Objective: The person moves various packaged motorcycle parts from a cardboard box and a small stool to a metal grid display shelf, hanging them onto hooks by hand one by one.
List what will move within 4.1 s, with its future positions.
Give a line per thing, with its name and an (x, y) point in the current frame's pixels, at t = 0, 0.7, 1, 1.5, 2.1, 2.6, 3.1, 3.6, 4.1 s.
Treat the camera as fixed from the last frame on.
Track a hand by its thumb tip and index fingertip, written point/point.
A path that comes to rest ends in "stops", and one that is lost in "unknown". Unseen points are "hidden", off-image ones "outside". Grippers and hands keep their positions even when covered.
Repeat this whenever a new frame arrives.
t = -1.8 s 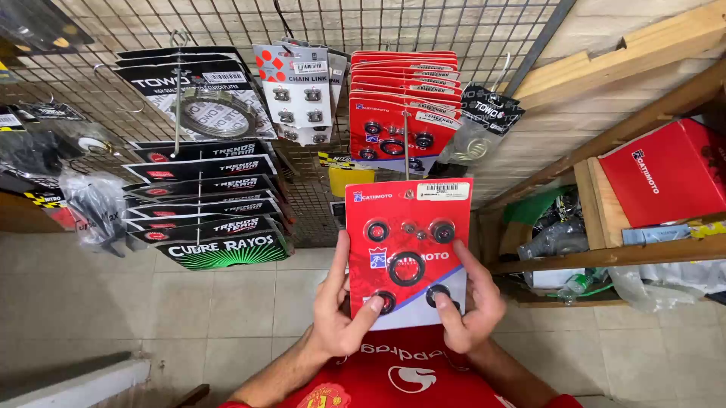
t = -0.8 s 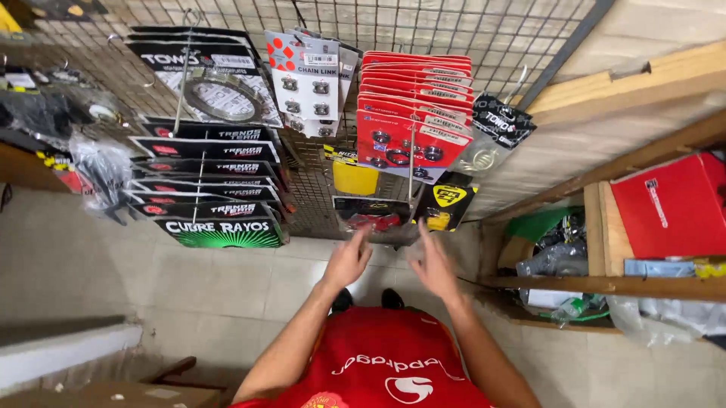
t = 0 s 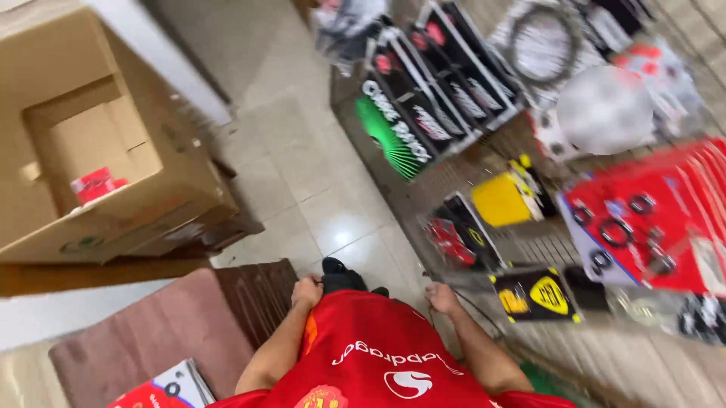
red Catimoto seal pack with gold ring: (165, 392) (165, 392) (165, 392) (165, 392) outside outside outside stops
left hand: (322, 282)/(321, 279) (298, 261)/(297, 254) (261, 277)/(257, 267) outside outside outside outside outside outside
right hand: (423, 297)/(422, 290) (345, 233)/(338, 229) (300, 237)/(298, 238) (256, 251)/(262, 249) (251, 266)/(256, 262) (183, 268)/(181, 268) outside outside outside

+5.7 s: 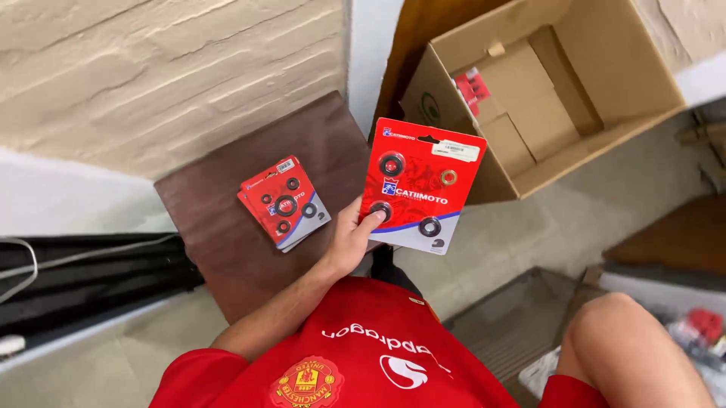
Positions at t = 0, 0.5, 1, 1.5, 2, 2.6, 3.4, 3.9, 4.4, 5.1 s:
red Catimoto seal pack with gold ring: (420, 187) (447, 248) (496, 318) (520, 402) outside outside outside outside outside outside
left hand: (387, 213)/(391, 213) (418, 267)/(421, 270) (519, 344)/(511, 348) outside outside outside outside outside outside (409, 358)/(416, 359)

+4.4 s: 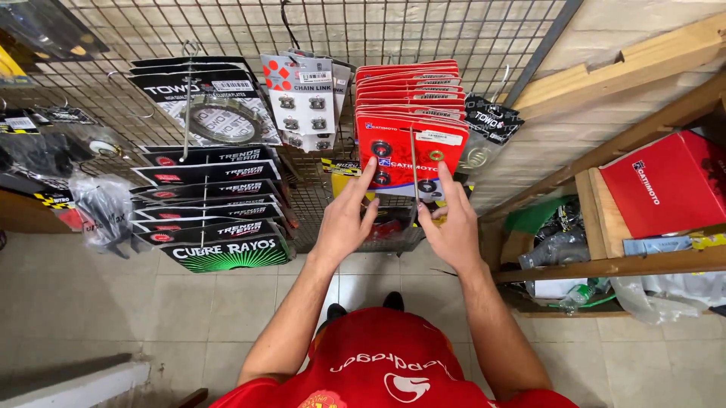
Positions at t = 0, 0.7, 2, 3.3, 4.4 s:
red Catimoto seal pack with gold ring: (411, 159) (431, 143) stops
left hand: (374, 202)/(373, 159) (331, 319)/(327, 305) outside outside outside
right hand: (423, 207)/(442, 162) (429, 315)/(434, 311) (274, 304)/(275, 302) outside outside

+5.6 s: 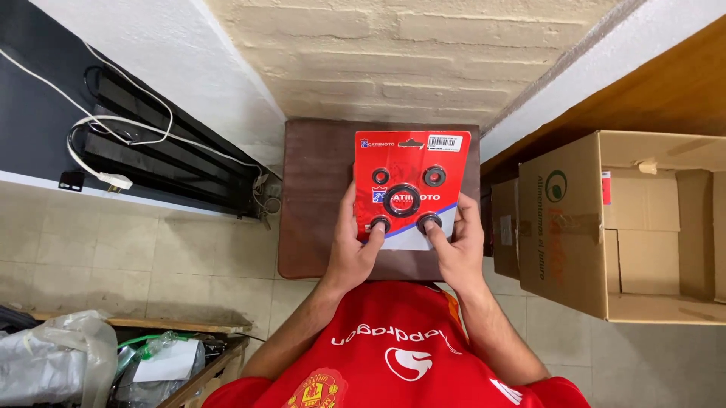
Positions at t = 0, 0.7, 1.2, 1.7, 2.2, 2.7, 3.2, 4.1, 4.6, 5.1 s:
red Catimoto pack with five black seals: (407, 192) (408, 193) (442, 254) (438, 307) (410, 358) outside outside outside outside outside
left hand: (382, 225)/(359, 180) (388, 230)/(371, 187) (427, 269)/(427, 257) (423, 298)/(437, 300) (407, 347)/(422, 353) outside outside outside outside outside
right hand: (427, 223)/(445, 192) (434, 223)/(448, 192) (455, 273)/(454, 263) (443, 325)/(451, 320) (403, 380)/(417, 372) outside outside outside outside outside

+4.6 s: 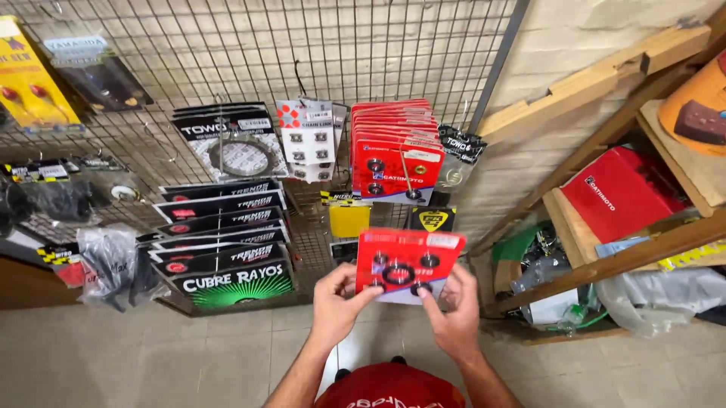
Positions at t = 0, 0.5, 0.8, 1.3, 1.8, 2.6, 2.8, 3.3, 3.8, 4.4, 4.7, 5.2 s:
red Catimoto pack with five black seals: (406, 266) (409, 246) (404, 240) (398, 184) (401, 177) (401, 177) (401, 177) hidden hidden hidden hidden hidden
left hand: (381, 290)/(371, 274) (383, 280)/(359, 237) (383, 268)/(356, 225) (375, 216)/(359, 176) (382, 241)/(370, 199) outside outside outside outside outside outside outside
right hand: (421, 293)/(444, 266) (433, 278)/(449, 242) (430, 266)/(445, 230) (412, 225)/(428, 180) (423, 223)/(433, 186) (386, 341)/(388, 337) (341, 328)/(348, 326) (277, 356)/(281, 352) (257, 384)/(263, 380) outside outside outside

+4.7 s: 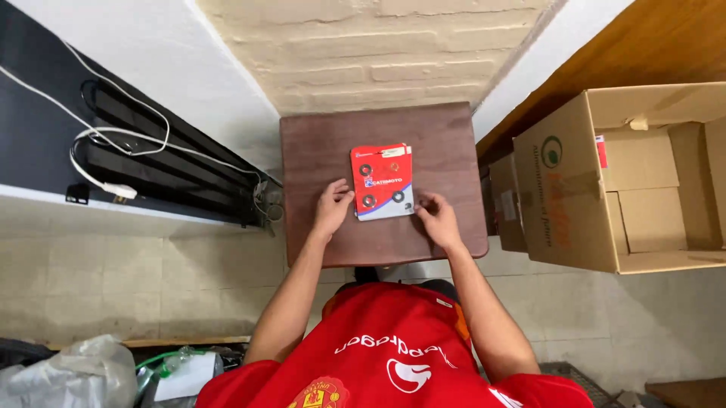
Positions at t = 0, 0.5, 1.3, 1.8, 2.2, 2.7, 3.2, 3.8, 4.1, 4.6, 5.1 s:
red Catimoto seal pack with gold ring: (382, 181) (380, 178) (401, 169) (427, 174) (439, 174) (450, 172) (455, 170) (444, 221) (439, 262) (448, 318) (497, 391)
left hand: (353, 194)/(345, 181) (359, 196)/(352, 175) (378, 198)/(377, 174) (402, 209)/(402, 190) (414, 210)/(411, 194) (420, 209)/(415, 195) (423, 208)/(418, 190) (426, 232)/(423, 227) (420, 262)/(420, 256) (424, 303)/(436, 293) (477, 371)/(493, 373)
right hand: (414, 208)/(418, 195) (401, 202)/(410, 186) (421, 198)/(433, 181) (440, 203)/(449, 185) (455, 206)/(464, 188) (466, 204)/(474, 182) (470, 201)/(475, 180) (453, 239)/(455, 226) (437, 281)/(448, 273) (435, 329)/(455, 331) (474, 403)/outside

